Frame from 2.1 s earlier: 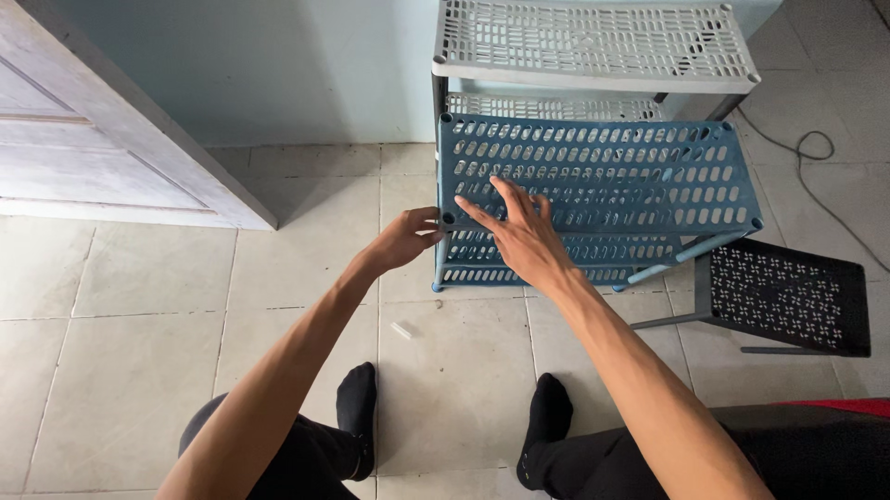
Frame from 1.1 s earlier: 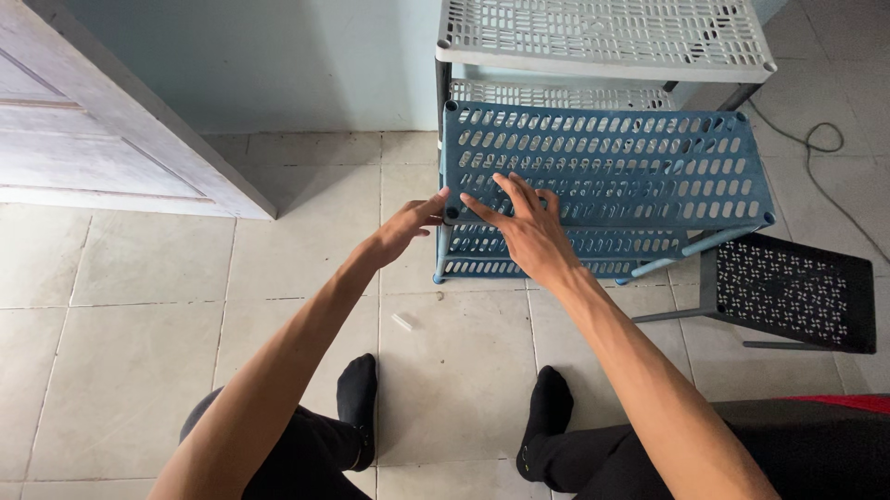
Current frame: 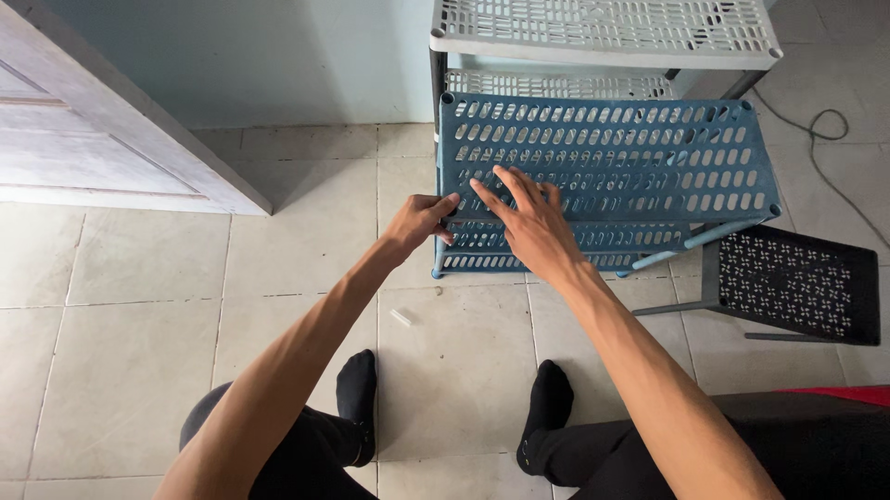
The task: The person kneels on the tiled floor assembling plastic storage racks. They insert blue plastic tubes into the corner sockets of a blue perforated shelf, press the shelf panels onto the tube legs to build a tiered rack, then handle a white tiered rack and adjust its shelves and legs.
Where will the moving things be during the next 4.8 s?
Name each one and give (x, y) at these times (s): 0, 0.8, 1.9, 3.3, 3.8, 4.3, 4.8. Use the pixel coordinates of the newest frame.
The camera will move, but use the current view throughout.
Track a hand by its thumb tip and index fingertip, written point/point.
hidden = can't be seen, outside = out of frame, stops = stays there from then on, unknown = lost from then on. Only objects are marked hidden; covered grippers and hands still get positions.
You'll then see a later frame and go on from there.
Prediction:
blue plastic tiered rack: (598, 171) (596, 173) (604, 186) (596, 188) stops
left hand: (455, 195)/(454, 223) (447, 182)/(457, 199) (459, 205)/(461, 207) (407, 166)/(423, 144) (444, 172)/(451, 154) (441, 175)/(451, 159) (441, 173)/(449, 132)
right hand: (511, 227)/(474, 185) (507, 234)/(491, 171) (525, 252)/(490, 184) (474, 157)/(468, 130) (470, 147)/(464, 130) (472, 144)/(470, 136) (473, 150)/(471, 143)

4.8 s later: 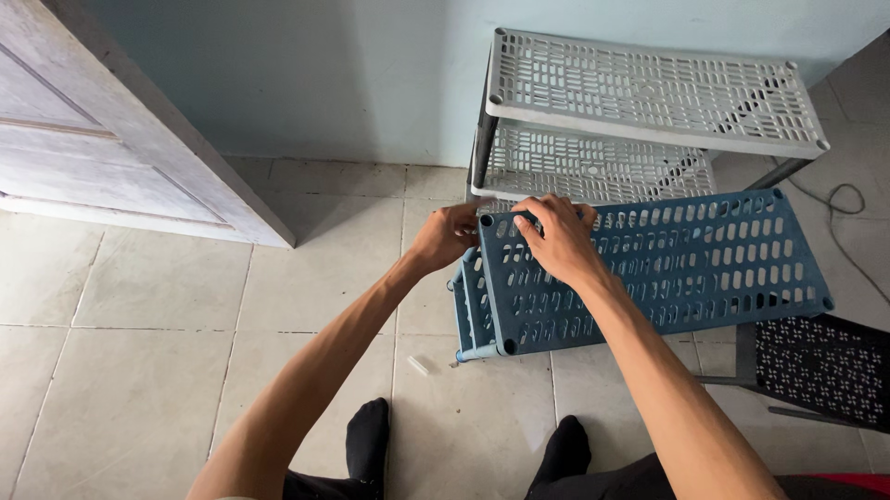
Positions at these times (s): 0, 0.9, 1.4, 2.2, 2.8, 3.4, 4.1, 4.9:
blue plastic tiered rack: (642, 274) (645, 272) (643, 272) (639, 269) (641, 267) (639, 268) (644, 275) (620, 285)
left hand: (481, 240)/(492, 200) (478, 204)/(491, 216) (485, 200)/(478, 207) (483, 192)/(469, 200) (487, 191)/(476, 199) (487, 196)/(482, 208) (496, 223)/(470, 188) (477, 267)/(447, 241)
right hand: (518, 223)/(515, 215) (540, 235)/(543, 200) (536, 237)/(539, 201) (535, 234)/(539, 201) (535, 236)/(538, 202) (534, 236)/(539, 204) (553, 257)/(562, 217) (610, 314)/(622, 270)

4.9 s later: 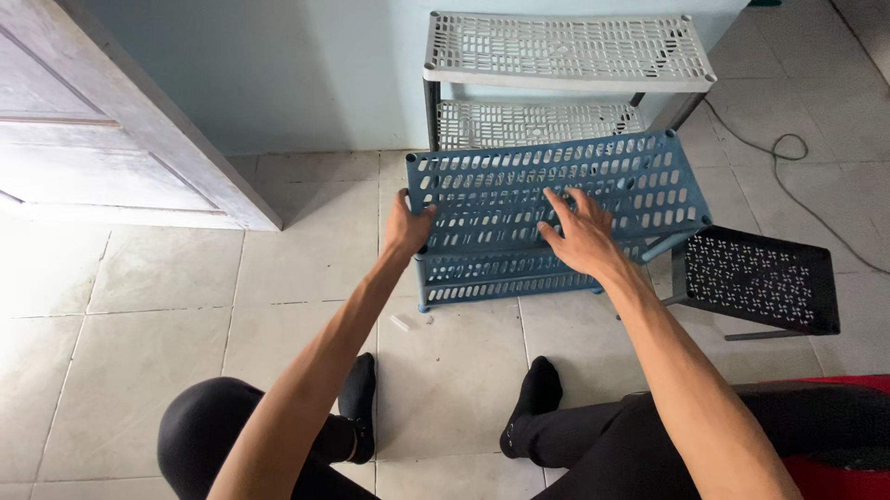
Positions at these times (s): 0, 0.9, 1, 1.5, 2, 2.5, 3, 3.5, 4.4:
blue plastic tiered rack: (551, 207) (513, 210) (511, 211) (462, 204) (426, 205) (395, 197) (395, 197) (392, 192) (352, 174)
left hand: (432, 208)/(406, 191) (440, 252)/(475, 210) (435, 243)/(473, 208) (374, 238)/(419, 203) (346, 230)/(370, 198) (317, 222)/(337, 184) (376, 238)/(380, 193) (388, 235)/(386, 187) (335, 210)/(325, 169)
right hand: (541, 228)/(549, 192) (557, 256)/(556, 196) (555, 257)/(552, 197) (500, 252)/(498, 191) (458, 252)/(459, 184) (417, 240)/(434, 178) (423, 251)/(427, 184) (482, 213)/(523, 171) (438, 199)/(471, 163)

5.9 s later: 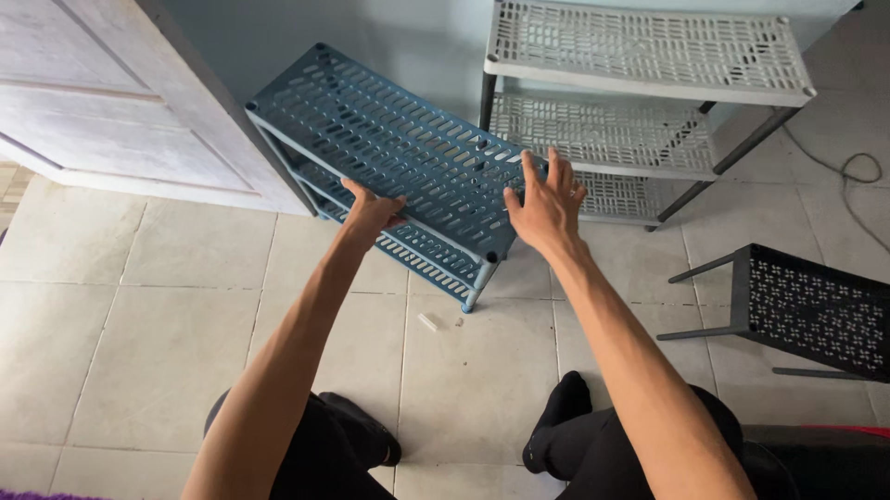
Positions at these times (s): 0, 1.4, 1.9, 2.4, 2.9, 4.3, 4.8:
blue plastic tiered rack: (395, 167) (410, 163) (398, 158) (388, 155) (377, 156) (343, 155) (345, 153)
left hand: (402, 197)/(339, 184) (377, 207)/(346, 163) (363, 201)/(330, 170) (341, 207)/(306, 171) (318, 225)/(283, 200) (247, 221)/(208, 194) (247, 219)/(226, 190)
right hand: (506, 192)/(528, 151) (463, 203)/(486, 177) (434, 199)/(459, 161) (402, 204)/(424, 165) (393, 203)/(420, 167) (294, 244)/(329, 201) (292, 239)/(324, 199)

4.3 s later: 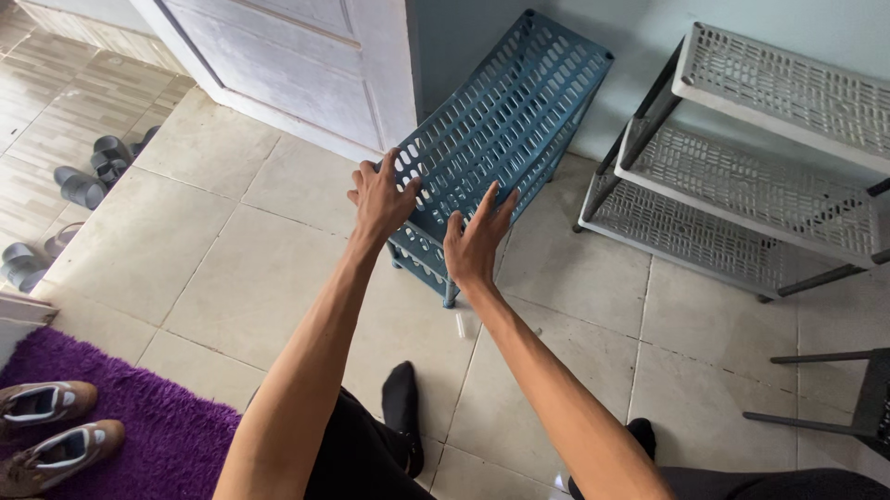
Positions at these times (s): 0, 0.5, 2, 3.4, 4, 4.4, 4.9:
blue plastic tiered rack: (489, 143) (493, 143) (465, 145) stops
left hand: (417, 182)/(391, 147) (420, 180)/(410, 148) (801, 296)/(818, 251) (660, 205)/(693, 182) (663, 201)/(701, 180) (654, 201)/(692, 179) (651, 198)/(691, 181)
right hand: (455, 215)/(500, 183) (458, 210)/(500, 181) (868, 354)/outside (749, 254)/(774, 206) (742, 249)/(778, 206) (733, 247)/(756, 205) (735, 252)/(752, 210)

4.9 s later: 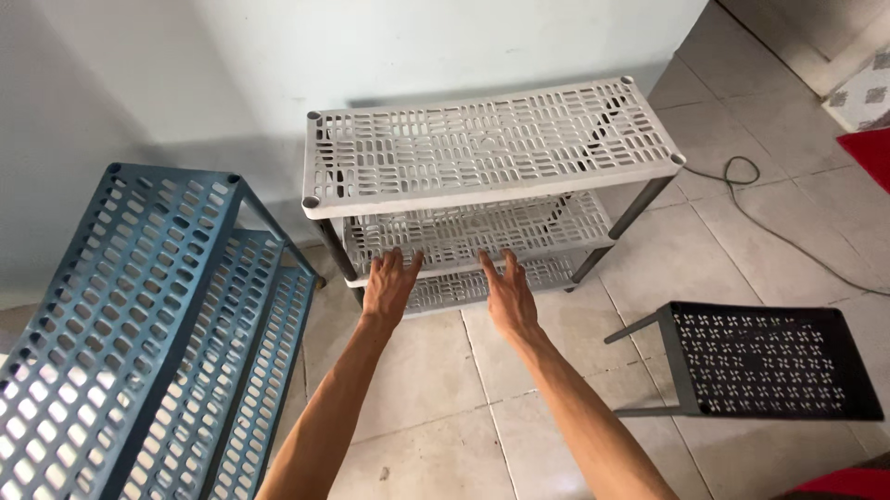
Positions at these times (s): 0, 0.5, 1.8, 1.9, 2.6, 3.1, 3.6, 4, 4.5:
white plastic tiered rack: (483, 193) (482, 225) (508, 298) (516, 304) (508, 348) (503, 319) (503, 315) (509, 306) (510, 307)
left hand: (393, 283)/(417, 249) (396, 320)/(416, 288) (412, 452)/(437, 402) (413, 464)/(441, 419) (283, 467)/(252, 429) (297, 440)/(276, 401) (310, 443)/(307, 403) (352, 409)/(334, 373) (367, 402)/(337, 431)
right hand: (497, 293)/(483, 250) (497, 337)/(487, 287) (503, 452)/(502, 398) (499, 464)/(488, 413) (389, 478)/(322, 435) (338, 433)/(282, 396) (358, 427)/(315, 378) (365, 420)/(326, 376) (374, 414)/(333, 368)

